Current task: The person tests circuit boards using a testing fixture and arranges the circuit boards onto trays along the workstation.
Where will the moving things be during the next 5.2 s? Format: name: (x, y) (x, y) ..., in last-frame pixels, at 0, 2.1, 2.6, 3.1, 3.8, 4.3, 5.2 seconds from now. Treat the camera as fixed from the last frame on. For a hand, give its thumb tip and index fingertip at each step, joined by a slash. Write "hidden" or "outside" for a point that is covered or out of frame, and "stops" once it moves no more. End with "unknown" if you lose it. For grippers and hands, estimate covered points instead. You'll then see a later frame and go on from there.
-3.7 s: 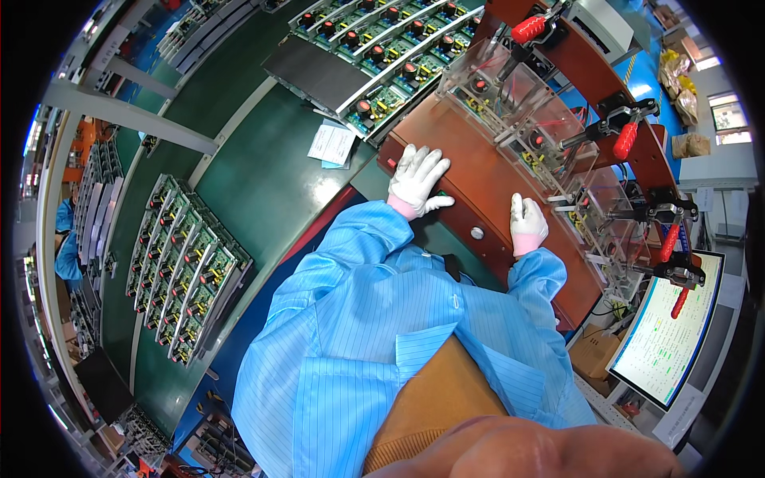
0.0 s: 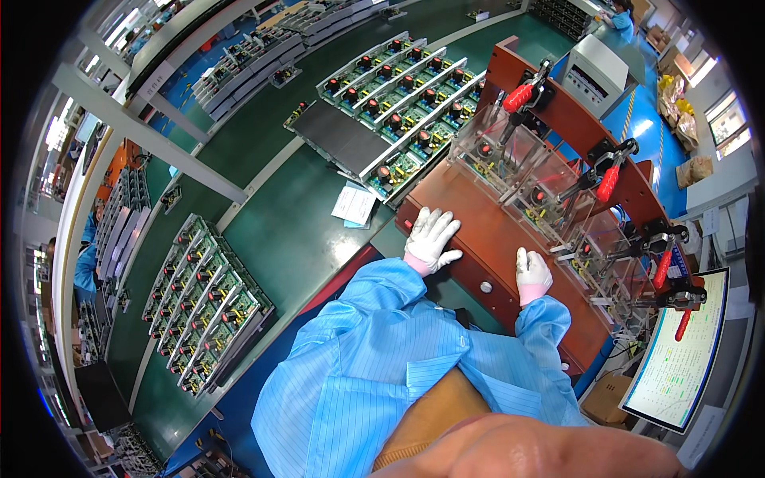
green circuit board with metal side rails: (296, 114) (296, 114) (296, 114) (296, 114) (296, 114) (296, 114) (252, 122)

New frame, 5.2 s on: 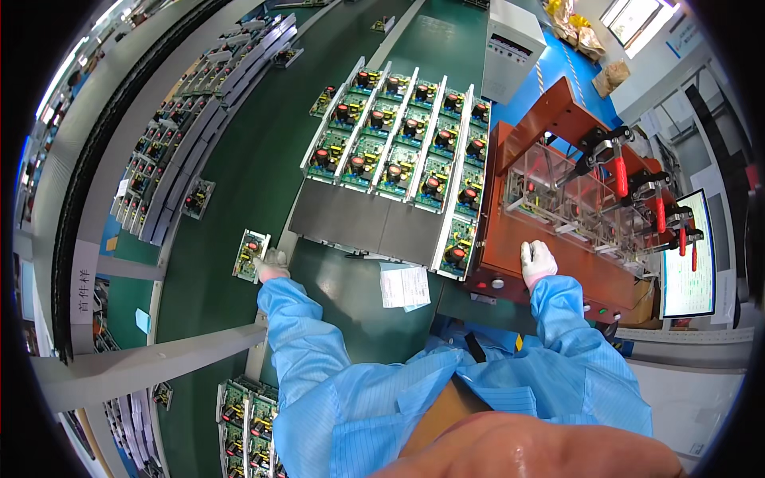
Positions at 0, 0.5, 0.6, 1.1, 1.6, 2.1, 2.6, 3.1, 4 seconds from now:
green circuit board with metal side rails: (251, 256) (328, 314) (333, 320) (327, 317) (332, 316) (350, 266) (419, 230) (419, 230) (427, 224)
left hand: (250, 256)/(263, 247) (313, 311)/(315, 328) (318, 315)/(319, 331) (317, 315)/(310, 326) (344, 320)/(327, 315) (353, 283)/(340, 269) (419, 244)/(411, 224) (423, 242)/(408, 222) (460, 246)/(440, 225)

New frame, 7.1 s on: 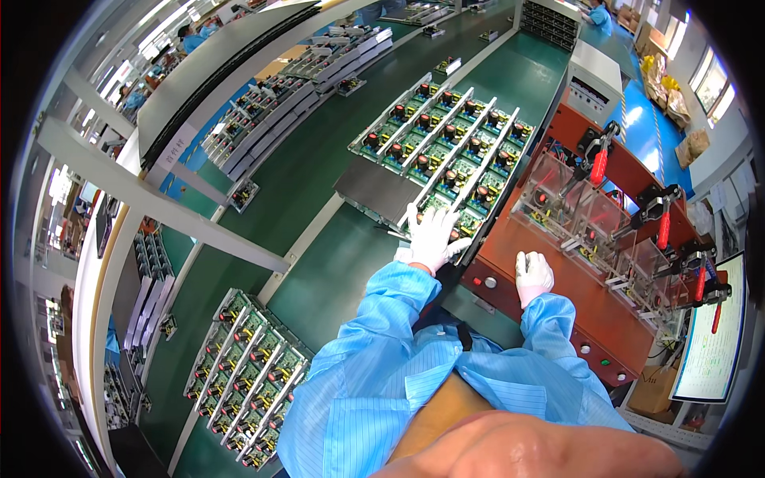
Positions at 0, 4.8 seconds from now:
left hand: (466, 239)/(454, 212) (386, 290)/(367, 277)

